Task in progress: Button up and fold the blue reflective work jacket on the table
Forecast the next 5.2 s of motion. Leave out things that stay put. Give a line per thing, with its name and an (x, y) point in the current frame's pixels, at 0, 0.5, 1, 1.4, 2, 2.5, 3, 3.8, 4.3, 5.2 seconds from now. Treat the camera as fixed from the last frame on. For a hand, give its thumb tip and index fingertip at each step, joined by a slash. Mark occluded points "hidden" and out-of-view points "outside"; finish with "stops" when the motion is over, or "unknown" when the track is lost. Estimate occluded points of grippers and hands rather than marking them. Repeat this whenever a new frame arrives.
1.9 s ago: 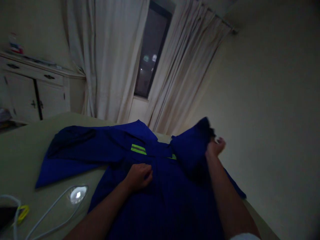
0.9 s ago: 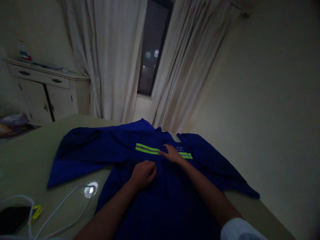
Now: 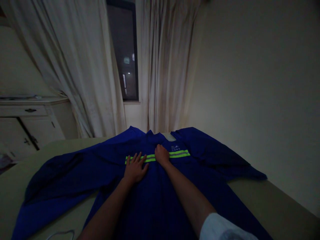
blue reflective work jacket: (158, 187) (159, 189) (158, 187) (156, 186) (159, 191) (168, 211) (167, 216) (162, 216) (162, 216) (170, 220)
left hand: (148, 162)/(147, 154) (148, 163)/(146, 155) (149, 163)/(146, 155) (149, 163)/(146, 155) (148, 162)/(146, 156) (147, 165)/(150, 161) outside outside outside outside
right hand: (157, 148)/(157, 148) (158, 148)/(157, 149) (155, 148)/(157, 149) (156, 146)/(156, 150) (156, 160)/(159, 156) outside outside outside outside outside

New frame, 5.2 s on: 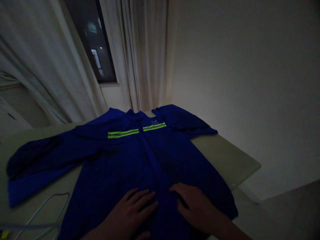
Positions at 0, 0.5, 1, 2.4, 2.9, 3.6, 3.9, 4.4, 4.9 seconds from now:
blue reflective work jacket: (145, 165) (147, 158) (143, 155) (142, 156) (141, 155) (142, 155) (143, 154) (144, 156) (146, 161)
left hand: (148, 230)/(160, 205) (153, 151)/(157, 147) (142, 142)/(146, 143) (137, 134)/(137, 130) (137, 134)/(137, 129) (138, 134)/(138, 128) (138, 131)/(137, 126) stops
right hand: (179, 201)/(169, 192) (140, 134)/(139, 131) (139, 127)/(140, 126) (140, 127)/(139, 127) (140, 123)/(139, 123) (140, 125)/(139, 125) (140, 125)/(140, 125) (142, 134)/(142, 134) outside

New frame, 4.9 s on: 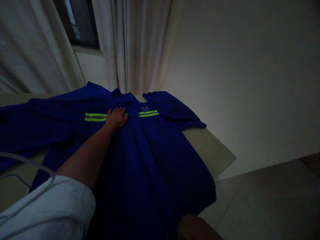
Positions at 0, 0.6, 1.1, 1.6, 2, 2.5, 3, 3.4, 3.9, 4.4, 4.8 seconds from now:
blue reflective work jacket: (134, 150) (136, 163) (136, 160) (132, 159) (132, 160) (131, 160) (131, 158) (127, 161) stops
left hand: (127, 114)/(125, 108) (154, 214)/(163, 206) (155, 200)/(164, 194) (159, 213)/(165, 212) (158, 217)/(164, 215) (159, 226)/(167, 230) outside outside outside/(160, 237) outside outside
right hand: (170, 238)/outside (179, 217)/(177, 221) (185, 218)/(181, 218) (177, 216)/(172, 215) (175, 218)/(171, 219) (171, 216)/(168, 218) (163, 228)/(164, 232) outside (170, 239)/(171, 234) outside/(173, 237) (168, 239)/(172, 237)

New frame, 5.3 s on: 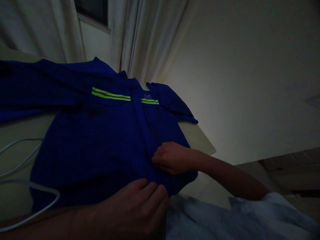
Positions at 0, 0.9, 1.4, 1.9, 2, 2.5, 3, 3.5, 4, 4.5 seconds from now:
blue reflective work jacket: (131, 135) (131, 130) (130, 127) (127, 120) (128, 120) (130, 120) (127, 122) (126, 124) (124, 133) (123, 134)
right hand: (157, 166)/(159, 166) (139, 97)/(137, 98) (134, 91)/(135, 92) (133, 81)/(137, 80) (133, 82)/(137, 81) (131, 91)/(132, 91) (131, 95)/(126, 93) (131, 96)/(125, 94) (132, 101)/(128, 97) (155, 178)/(153, 177)

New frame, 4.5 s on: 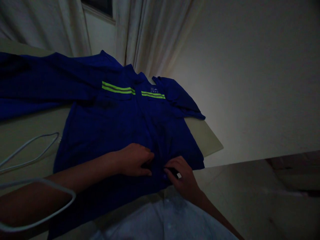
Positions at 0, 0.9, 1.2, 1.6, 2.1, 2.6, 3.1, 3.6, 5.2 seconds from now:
blue reflective work jacket: (133, 128) (136, 126) (136, 126) (137, 126) (137, 126) (137, 125) (136, 119) (133, 117) (137, 119)
left hand: (150, 175)/(146, 166) (161, 179)/(158, 181) (163, 184)/(163, 177) (160, 182)/(163, 179) (160, 184)/(161, 183) (160, 183)/(160, 180) (150, 155)/(146, 150) (149, 154)/(146, 150) (144, 152)/(141, 147)
right hand: (164, 170)/(162, 170) (168, 178)/(166, 178) (169, 181)/(168, 182) (168, 185)/(168, 179) (167, 184)/(167, 184) (169, 178)/(169, 171) (146, 87)/(148, 83) (142, 78)/(143, 76) (198, 90)/(202, 89)

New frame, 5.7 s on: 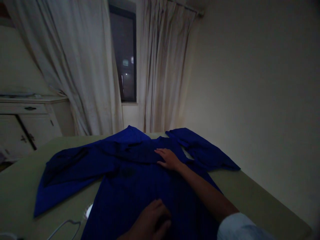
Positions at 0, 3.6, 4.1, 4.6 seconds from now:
blue reflective work jacket: (150, 183) (148, 144) (147, 154) (165, 206)
left hand: (169, 227)/(170, 221) (93, 127)/(88, 124) (140, 175)/(138, 167) (125, 166)/(119, 162)
right hand: (158, 164)/(154, 151) (196, 122)/(195, 121) (170, 167)/(162, 163) (224, 201)/(223, 195)

